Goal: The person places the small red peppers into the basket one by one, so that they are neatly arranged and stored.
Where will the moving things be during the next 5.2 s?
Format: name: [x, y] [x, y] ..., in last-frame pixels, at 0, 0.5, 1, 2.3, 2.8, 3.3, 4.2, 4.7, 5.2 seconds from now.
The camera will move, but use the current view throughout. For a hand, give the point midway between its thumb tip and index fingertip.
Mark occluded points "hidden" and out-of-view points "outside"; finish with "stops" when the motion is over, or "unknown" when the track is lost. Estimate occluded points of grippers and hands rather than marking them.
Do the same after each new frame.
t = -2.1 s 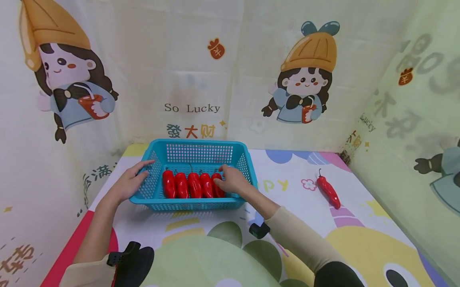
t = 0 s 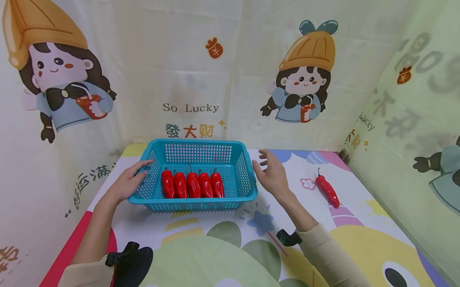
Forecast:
right hand: [256, 157] [265, 159] [277, 163] [301, 167] [311, 170] [321, 174] [325, 184] [327, 187] [330, 187]

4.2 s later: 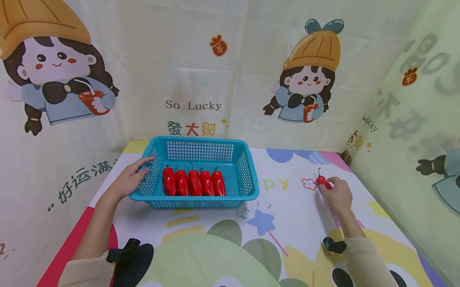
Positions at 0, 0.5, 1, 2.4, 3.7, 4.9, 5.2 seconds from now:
small red pepper: [326, 186] [327, 186] [328, 186] [313, 174] [295, 167] [278, 162] [274, 161]
right hand: [326, 185] [329, 188] [331, 188] [314, 173] [295, 166] [279, 159] [274, 158]

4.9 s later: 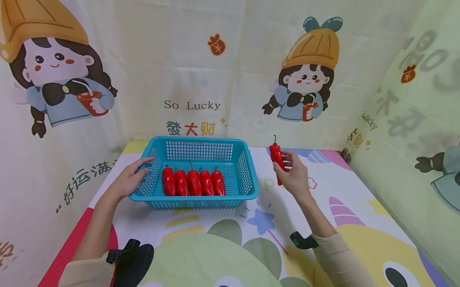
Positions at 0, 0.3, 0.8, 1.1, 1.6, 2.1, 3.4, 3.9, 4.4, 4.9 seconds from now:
small red pepper: [277, 162] [273, 161] [264, 159] [257, 159] [247, 161] [242, 165] [231, 173] [228, 181] stops
right hand: [279, 159] [274, 157] [265, 155] [257, 155] [247, 157] [239, 160] [227, 171] [226, 175] [224, 170] [232, 161]

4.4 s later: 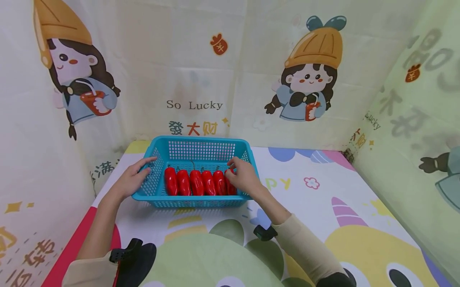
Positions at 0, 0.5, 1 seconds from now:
right hand: [226, 170] [234, 161] [246, 164]

